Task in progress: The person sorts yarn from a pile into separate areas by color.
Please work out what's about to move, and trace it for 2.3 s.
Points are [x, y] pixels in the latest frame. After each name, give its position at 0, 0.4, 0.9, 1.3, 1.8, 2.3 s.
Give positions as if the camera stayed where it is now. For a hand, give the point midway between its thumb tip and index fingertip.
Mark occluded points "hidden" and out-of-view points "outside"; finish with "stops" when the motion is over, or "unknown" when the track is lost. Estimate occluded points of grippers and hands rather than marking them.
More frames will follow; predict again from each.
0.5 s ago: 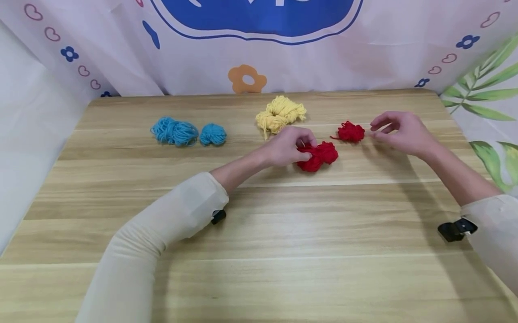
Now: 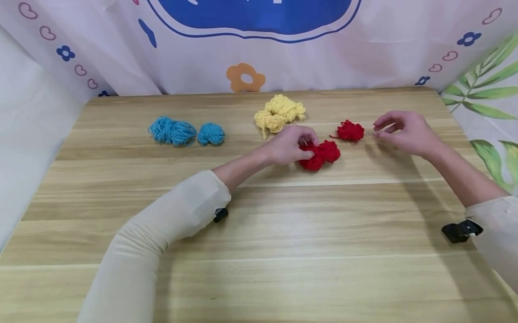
large red yarn bundle: [320, 155] [325, 153] [328, 151] [331, 150] [337, 148] [341, 145]
left hand: [308, 152] [313, 150] [318, 148] [320, 147] [326, 144] [330, 141]

